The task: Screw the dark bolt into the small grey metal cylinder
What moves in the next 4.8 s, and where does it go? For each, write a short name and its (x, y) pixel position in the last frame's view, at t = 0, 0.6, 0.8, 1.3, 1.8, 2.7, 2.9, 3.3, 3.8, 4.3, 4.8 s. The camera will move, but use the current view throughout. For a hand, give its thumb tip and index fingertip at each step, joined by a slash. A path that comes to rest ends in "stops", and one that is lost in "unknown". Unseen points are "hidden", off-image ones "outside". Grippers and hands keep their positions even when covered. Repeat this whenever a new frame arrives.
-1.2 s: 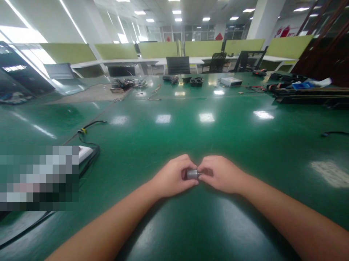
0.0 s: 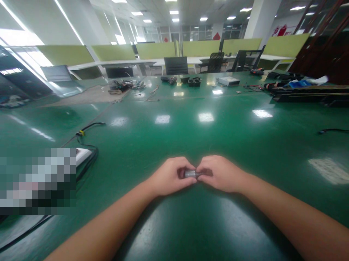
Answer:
small grey metal cylinder: (190, 174) (190, 174) (190, 174) (190, 174) (188, 173) (183, 167) (184, 166) (184, 166) (184, 166) (185, 168) (187, 167)
dark bolt with silver tip: (200, 174) (200, 175) (200, 175) (200, 175) (200, 173) (195, 167) stops
left hand: (197, 181)/(194, 175) (196, 182)/(195, 174) (196, 181)/(195, 175) (196, 181)/(195, 174) (193, 179)/(192, 173) (188, 172)/(188, 166) (188, 172)/(188, 166) (188, 171)/(189, 166) (188, 172)/(188, 165) (191, 173)/(191, 167) (191, 171)/(192, 168)
right hand: (199, 178)/(198, 177) (201, 178)/(200, 177) (202, 178)/(201, 177) (204, 178)/(202, 176) (203, 177)/(202, 176) (200, 170)/(199, 169) (201, 170)/(199, 169) (202, 170)/(201, 169) (205, 170)/(204, 169) (200, 171)/(198, 170) (195, 172)/(194, 170)

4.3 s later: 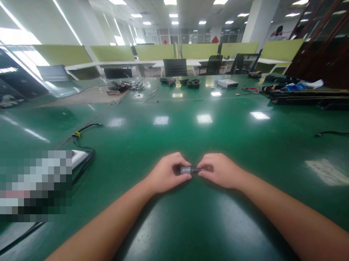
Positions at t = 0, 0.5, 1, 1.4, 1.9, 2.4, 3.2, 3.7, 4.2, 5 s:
right hand: (200, 173)/(199, 173) (195, 174)/(194, 173) (197, 175)/(195, 172) (197, 174)/(198, 173) (199, 175)/(200, 174) (201, 174)/(201, 173) (205, 174)/(205, 173) (208, 174)/(207, 173) (211, 173)/(210, 172) (197, 176)/(196, 173)

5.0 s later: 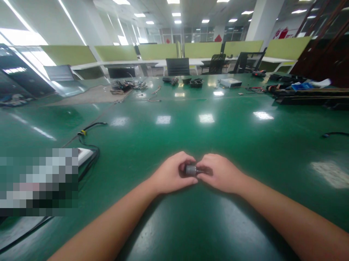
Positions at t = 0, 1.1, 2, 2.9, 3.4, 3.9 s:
right hand: (199, 175)/(198, 172) (200, 174)/(199, 173) (203, 174)/(202, 172) (208, 173)/(207, 172) (209, 173)/(208, 172) (214, 172)/(213, 171)

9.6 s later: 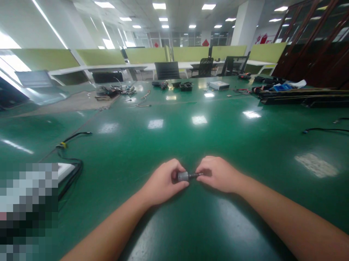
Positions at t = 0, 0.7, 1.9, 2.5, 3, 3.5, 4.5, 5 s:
right hand: (198, 179)/(197, 177) (207, 177)/(206, 175) (193, 180)/(192, 178) (193, 181)/(193, 179) (195, 181)/(195, 179) (198, 181)/(198, 179) (203, 180)/(202, 179) (211, 178)/(210, 177)

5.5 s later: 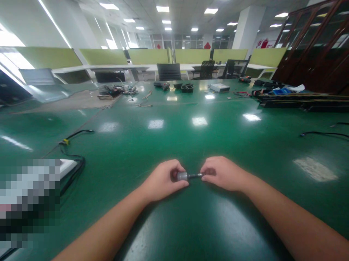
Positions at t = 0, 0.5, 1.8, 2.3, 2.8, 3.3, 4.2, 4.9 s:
right hand: (202, 179)/(201, 177) (193, 180)/(193, 178) (194, 181)/(194, 179) (196, 181)/(196, 179) (199, 180)/(198, 179) (201, 180)/(201, 178) (198, 179)/(198, 178) (191, 182)/(190, 180)

